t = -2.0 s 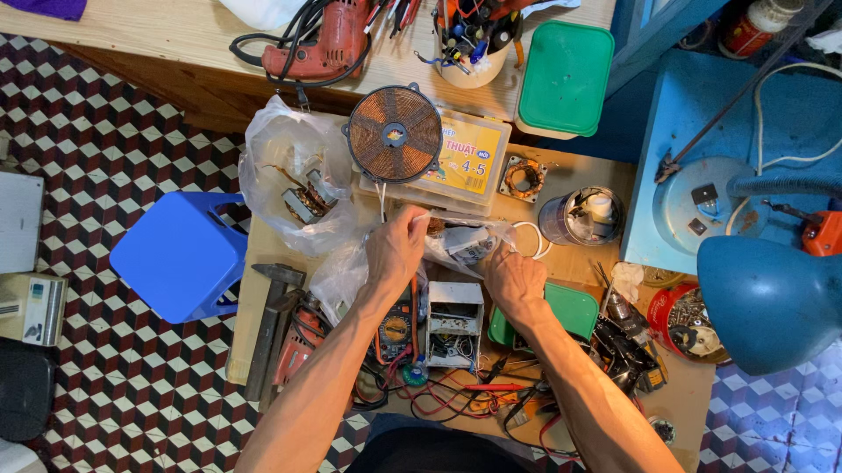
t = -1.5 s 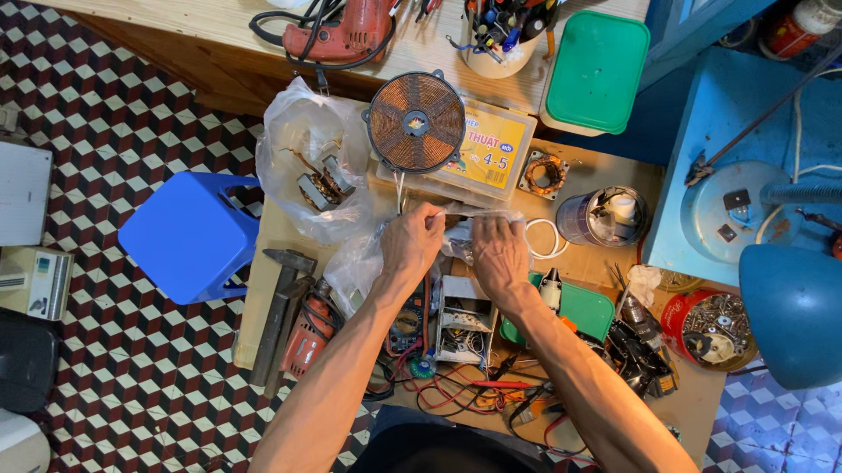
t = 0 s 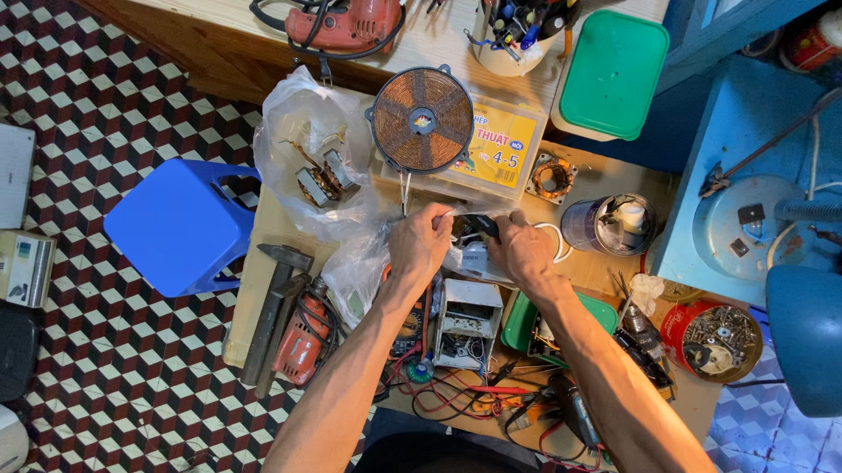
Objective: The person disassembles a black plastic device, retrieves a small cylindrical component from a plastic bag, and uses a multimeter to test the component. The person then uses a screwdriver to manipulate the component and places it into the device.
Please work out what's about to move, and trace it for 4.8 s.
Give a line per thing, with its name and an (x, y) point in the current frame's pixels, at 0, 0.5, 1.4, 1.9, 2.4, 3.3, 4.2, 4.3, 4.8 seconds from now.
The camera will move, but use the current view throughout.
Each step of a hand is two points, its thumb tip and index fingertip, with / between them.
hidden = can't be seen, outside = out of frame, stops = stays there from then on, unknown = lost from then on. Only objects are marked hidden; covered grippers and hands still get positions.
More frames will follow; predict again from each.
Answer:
clear plastic bag of parts: (471, 247) (470, 243) (493, 249) stops
black plastic battery casing: (479, 227) (511, 263) (585, 394) (610, 395) (590, 360) (626, 392) (627, 403) (614, 400) (618, 405)
left hand: (450, 216)/(445, 209) (437, 224)/(431, 209) (570, 401)/(563, 356) (570, 395)/(568, 365) (489, 311)/(488, 303) (475, 232)/(482, 233) (543, 339)/(548, 304) (629, 440)/(629, 374) (614, 416)/(624, 383)
right hand: (493, 241)/(503, 228) (532, 268)/(524, 274) (625, 419)/(608, 386) (626, 434)/(631, 395) (612, 397)/(612, 367) (645, 432)/(641, 405) (649, 410)/(639, 416) (635, 404)/(617, 400) (655, 424)/(622, 388)

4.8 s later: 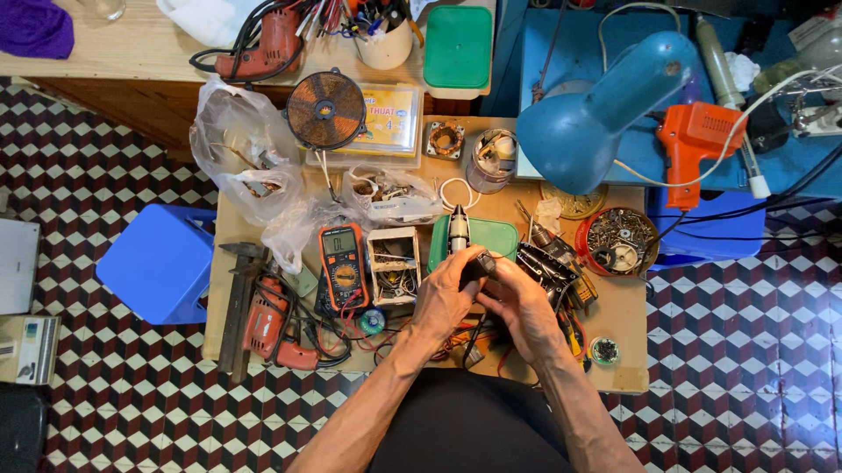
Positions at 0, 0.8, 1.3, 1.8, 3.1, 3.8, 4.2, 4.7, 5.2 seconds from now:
black plastic battery casing: (479, 268) (471, 264) (465, 263) (469, 274) (462, 281) (449, 280) (415, 270) (404, 231) (375, 97)
purple cylindrical battery: hidden hidden hidden hidden (476, 278) (483, 266) (502, 262) (497, 267) (491, 291)
left hand: (481, 281)/(479, 248) (477, 279)/(472, 244) (469, 277)/(465, 246) (472, 294)/(473, 272) (466, 300)/(457, 272) (456, 296)/(445, 272) (427, 281)/(412, 261) (421, 242)/(402, 222) (390, 117)/(369, 109)
right hand: (503, 269)/(482, 256) (492, 264)/(480, 258) (492, 263)/(474, 254) (486, 255)/(482, 270) (487, 278)/(477, 271) (508, 261)/(498, 257) (526, 260)/(513, 249) (516, 256)/(507, 245) (500, 275)/(494, 269)

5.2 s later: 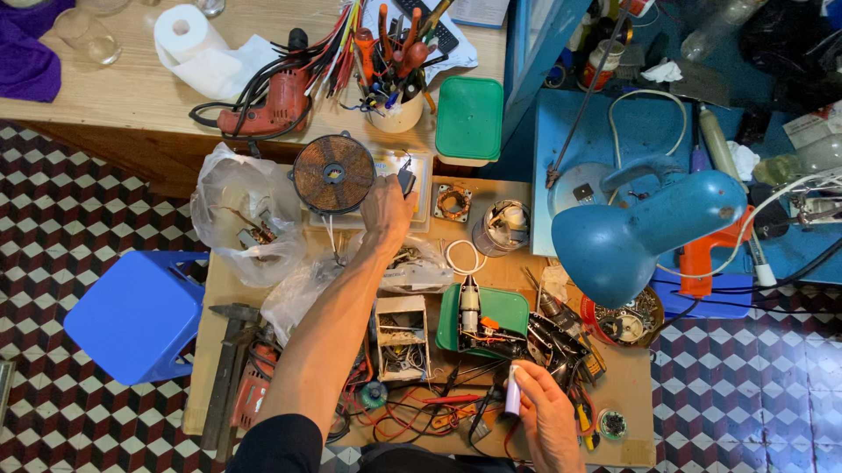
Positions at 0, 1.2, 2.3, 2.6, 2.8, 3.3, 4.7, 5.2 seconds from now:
black plastic battery casing: (405, 180) (345, 284) stops
purple cylindrical battery: (513, 392) outside (328, 422) (325, 426) (334, 428) (326, 399) (309, 465) (347, 422)
red multimeter probe: (454, 399) (454, 399) (454, 399) (454, 399) (454, 399) (454, 399) (403, 387) (426, 359)
black multimeter probe: hidden hidden (453, 399) (453, 399) (453, 399) (453, 399) (409, 389) (441, 359)
left hand: (416, 197)/(395, 187) outside/(281, 470) (350, 423)/(345, 421) (351, 420)/(353, 416) (351, 417)/(362, 423) (344, 389)/(341, 394) (335, 466)/(346, 440) (358, 430)/(358, 404)
right hand: (523, 375)/(515, 366) outside/(393, 464) outside (378, 439)/(351, 445) (392, 419)/(373, 416) outside outside (402, 438)/(401, 455)

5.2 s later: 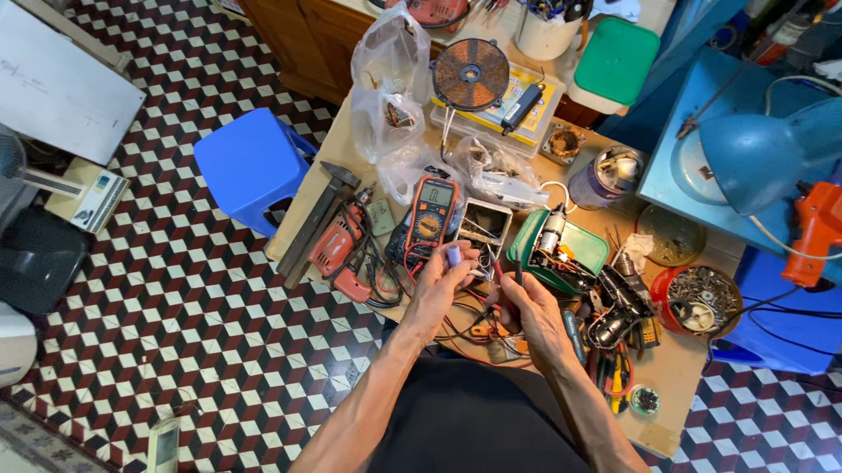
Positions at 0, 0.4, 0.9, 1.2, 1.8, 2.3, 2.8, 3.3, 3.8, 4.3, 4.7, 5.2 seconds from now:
purple cylindrical battery: (454, 256) (467, 259) (459, 261) (452, 260) (453, 253) (453, 251) (456, 249) (473, 266) (483, 278) (486, 281) (485, 283) (447, 290)
red multimeter probe: (499, 276) (503, 275) (505, 261) (503, 270) (510, 274) (509, 276) (504, 282) (525, 280) (499, 305) (499, 306) (499, 309) (479, 295)
black multimeter probe: (518, 275) (524, 272) (524, 261) (521, 267) (486, 279) (486, 280) (482, 284) (496, 299) hidden hidden hidden hidden
left hand: (464, 263)/(466, 248) (477, 265)/(481, 252) (476, 259)/(475, 253) (452, 240)/(470, 254) (449, 241)/(464, 248) (457, 242)/(468, 248) (462, 246)/(476, 256) (487, 278)/(480, 276) (480, 288)/(485, 271) (485, 295)/(487, 278) (486, 294)/(485, 280) (453, 298)/(446, 289)
right hand: (508, 275)/(497, 294) (517, 281)/(507, 288) (518, 267)/(506, 269) (515, 273)/(503, 276) (501, 285)/(500, 290) (497, 283)/(497, 286) (495, 290)/(493, 292) (516, 286)/(513, 266) (515, 285)/(500, 273) (507, 285)/(495, 277) (507, 288)/(497, 279) (474, 279)/(472, 280)

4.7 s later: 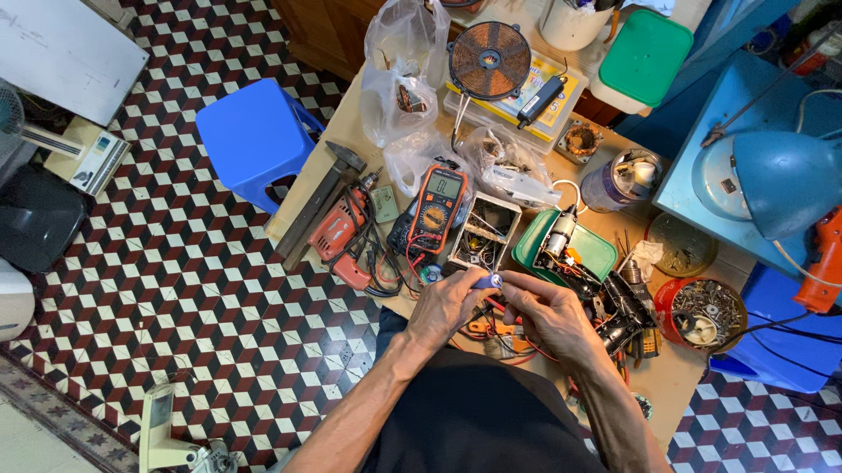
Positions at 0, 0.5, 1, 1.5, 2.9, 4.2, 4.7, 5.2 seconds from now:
purple cylindrical battery: (487, 281) (446, 284) (347, 247) (367, 233) (383, 203) (362, 213) (368, 205) (413, 199)
red multimeter probe: (497, 304) (475, 287) hidden hidden (400, 265) hidden hidden (442, 271)
black multimeter probe: hidden hidden hidden hidden (392, 250) hidden hidden (427, 250)
orange digital multimeter: (438, 208) (438, 208) (432, 207) (429, 202) (425, 181) (436, 207) (426, 196) (433, 198)
left hand: (486, 292)/(486, 278) (452, 293)/(446, 283) (360, 255)/(369, 257) (369, 242)/(372, 246) (388, 213)/(397, 222) (367, 224)/(376, 235) (373, 216)/(380, 225) (417, 195)/(431, 212)
right hand: (509, 288)/(499, 277) (475, 275)/(473, 275) (422, 226)/(440, 227) (426, 226)/(435, 236) (386, 262)/(397, 246) (435, 220)/(423, 240) (418, 219)/(412, 236) (426, 265)/(431, 256)

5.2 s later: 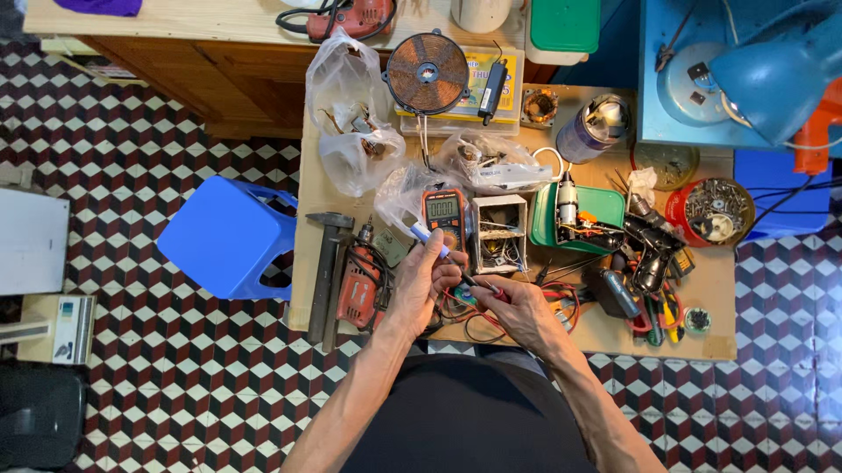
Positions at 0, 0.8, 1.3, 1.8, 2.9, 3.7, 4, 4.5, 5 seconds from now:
purple cylindrical battery: (429, 240) (454, 255) (452, 257) (455, 259) (482, 269) (516, 286) (519, 286) stops
red multimeter probe: (492, 290) (525, 278) (523, 285) (527, 286) (545, 261) (549, 298) stops
black multimeter probe: (467, 279) (495, 276) (489, 277) (492, 274) (508, 276) hidden hidden hidden hidden
left hand: (433, 236)/(449, 241) (459, 252)/(473, 252) (459, 259)/(472, 257) (465, 261)/(477, 257) (497, 275)/(496, 269) (527, 293)/(513, 284) (528, 294)/(515, 284) stops
right hand: (476, 294)/(472, 281) (511, 287)/(513, 295) (511, 292)/(500, 285) (512, 290)/(497, 286) (526, 271)/(528, 242) (547, 290)/(524, 277) (547, 288)/(526, 277) stops

